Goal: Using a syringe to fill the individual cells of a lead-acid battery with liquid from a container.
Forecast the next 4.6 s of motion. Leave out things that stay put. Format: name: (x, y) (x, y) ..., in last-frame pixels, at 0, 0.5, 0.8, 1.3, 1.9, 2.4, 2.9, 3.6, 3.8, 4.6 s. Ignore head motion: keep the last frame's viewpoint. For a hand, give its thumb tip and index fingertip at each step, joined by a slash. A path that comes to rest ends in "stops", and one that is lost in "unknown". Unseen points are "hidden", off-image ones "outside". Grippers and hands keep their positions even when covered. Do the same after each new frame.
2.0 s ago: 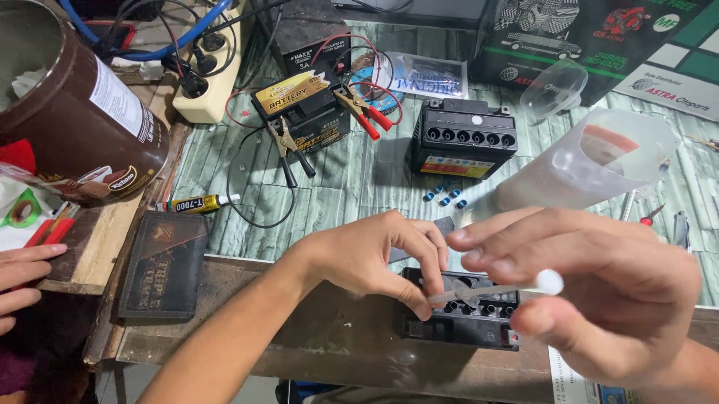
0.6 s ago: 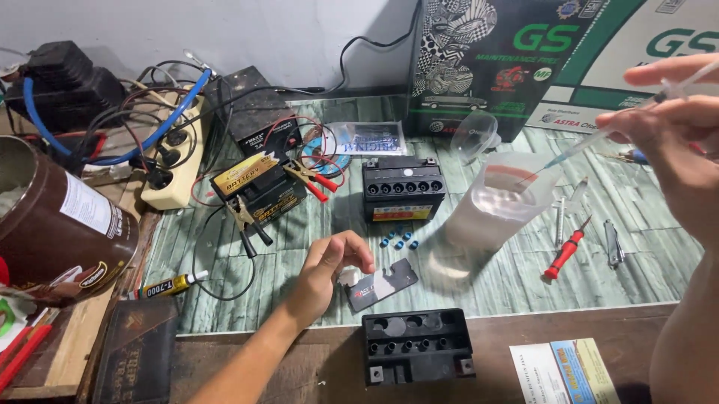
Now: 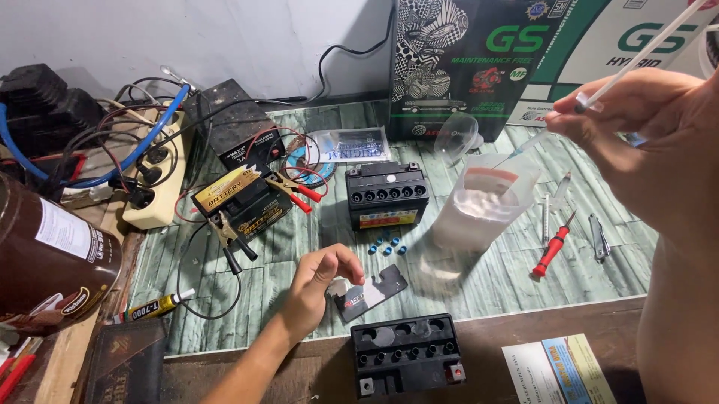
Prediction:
clear plastic syringe with white plunger: (571, 109) (554, 124) (553, 124) (555, 128) (550, 130) (579, 132) (541, 194) (471, 308) (454, 316) (468, 324)
left hand: (331, 257)/(362, 281) (332, 257)/(363, 280) (333, 257)/(363, 280) (332, 256)/(361, 277) (331, 255)/(360, 276) (335, 259)/(360, 280) (351, 276)/(359, 289) (347, 270)/(358, 285) (348, 274)/(357, 286) (480, 353)/(458, 315)
right hand: (549, 121)/(595, 122) (535, 132)/(647, 16) (538, 129)/(635, 25) (545, 123)/(614, 47) (550, 117)/(591, 79) (603, 107)/(607, 73) unknown

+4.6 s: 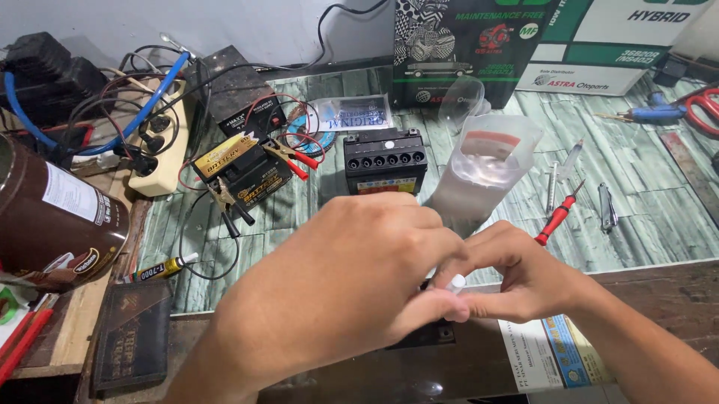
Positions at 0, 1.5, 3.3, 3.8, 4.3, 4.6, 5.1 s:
clear plastic syringe with white plunger: (454, 286) (475, 289) (562, 188) (611, 31) (610, 63) (595, 66) (567, 103)
left hand: (462, 313)/(442, 276) (452, 248)/(461, 260) unknown
right hand: (448, 310)/(440, 300) (459, 292)/(470, 290) (526, 212)/(523, 197) (585, 46)/outside (558, 81)/outside (578, 73)/outside (561, 98)/outside

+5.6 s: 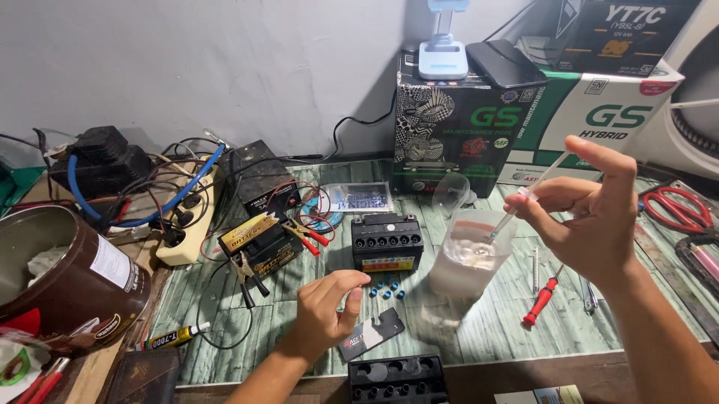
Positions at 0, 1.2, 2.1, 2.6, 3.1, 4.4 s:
clear plastic syringe with white plunger: (517, 206) (532, 198) (426, 352) (425, 357) (424, 355) (444, 351)
left hand: (358, 290)/(366, 283) (359, 292)/(369, 293) (424, 371)/(424, 351) (425, 368)/(420, 363) (424, 366)/(420, 364) (428, 380)/(425, 372)
right hand: (512, 203)/(569, 147) (538, 182)/(570, 175) (420, 370)/(432, 337) (416, 368)/(421, 339) (419, 370)/(428, 333) (442, 380)/(429, 276)

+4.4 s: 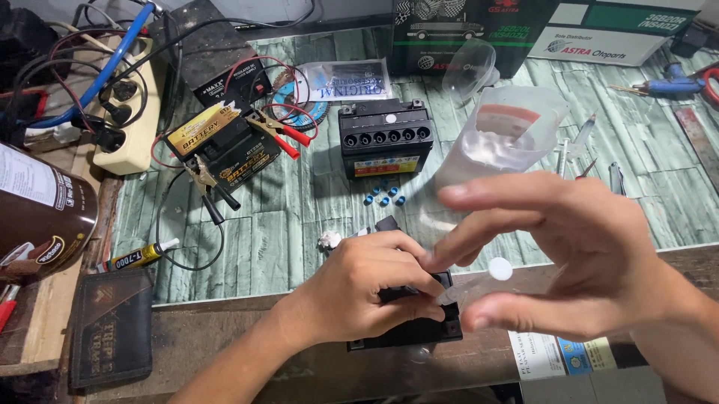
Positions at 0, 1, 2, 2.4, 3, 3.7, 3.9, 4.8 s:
clear plastic syringe with white plunger: (470, 285) (462, 297) (568, 169) (648, 53) (649, 35) (645, 36) (642, 39) (627, 51)
left hand: (442, 311)/(437, 300) (443, 315)/(437, 297) (337, 209)/(390, 214) (319, 187)/(350, 205) (332, 192)/(358, 210) stops
right hand: (470, 327)/(460, 190) (454, 315)/(411, 270) (585, 167)/(566, 135) outside/(694, 1) (666, 8)/outside (667, 9)/(669, 9) (666, 8)/(666, 10) (645, 27)/outside

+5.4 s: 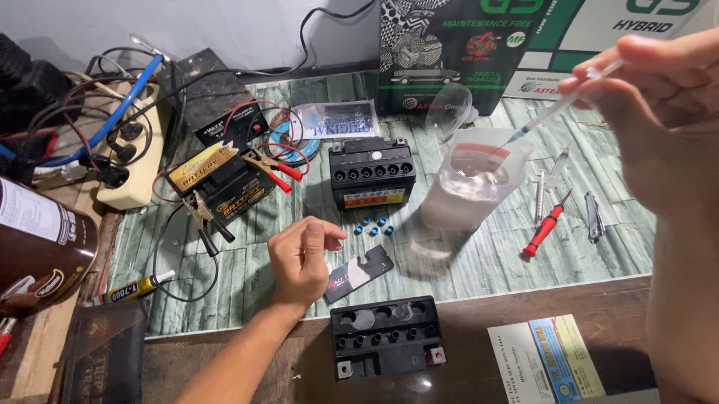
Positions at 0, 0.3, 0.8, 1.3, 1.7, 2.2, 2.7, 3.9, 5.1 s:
clear plastic syringe with white plunger: (567, 100) (515, 222) (406, 307) (394, 322) (398, 328) (404, 323) (412, 317) (414, 325) (598, 81)
left hand: (318, 225)/(344, 243) (312, 232)/(345, 248) (360, 310)/(391, 289) (402, 341)/(395, 330) (403, 351)/(393, 336) (404, 348)/(393, 337) (404, 348)/(394, 334) (403, 348)/(395, 329) (331, 242)/(351, 242)
right hand: (587, 80)/(623, 49) (555, 213)/(575, 173) (415, 307)/(421, 278) (395, 341)/(398, 322) (399, 343)/(407, 329) (417, 340)/(440, 313) (428, 334)/(449, 303) (403, 338)/(363, 298) (593, 71)/(591, 74)

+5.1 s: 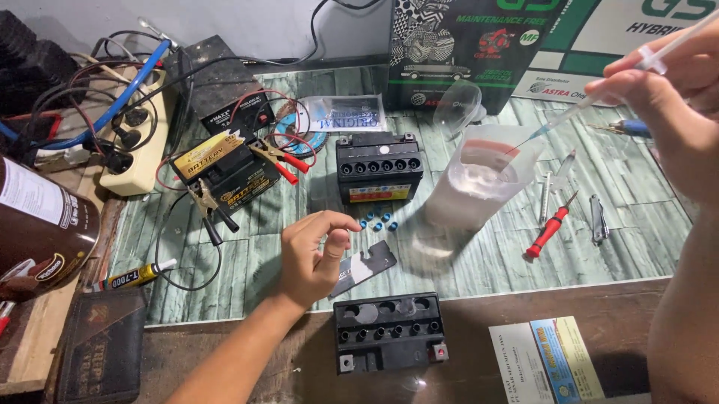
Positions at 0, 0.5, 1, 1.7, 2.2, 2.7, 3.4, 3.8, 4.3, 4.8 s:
clear plastic syringe with white plunger: (618, 81) (587, 92) (586, 96) (570, 107) (561, 112) (581, 157) (402, 308) (400, 321) (400, 332) (404, 320)
left hand: (342, 233)/(359, 235) (338, 229)/(359, 235) (339, 227)/(359, 236) (341, 226)/(360, 238) (341, 228)/(360, 238) (330, 221)/(354, 235) (360, 272)/(374, 274) (405, 337)/(396, 327) stops
right hand: (614, 71)/(611, 74) (591, 67)/(583, 80) (588, 69)/outside (577, 79)/(625, 32) (566, 90)/(602, 56) (660, 145)/(613, 139) (396, 318)/(408, 286) (404, 357)/(390, 317) (408, 347)/(403, 334) (408, 343)/(436, 321)

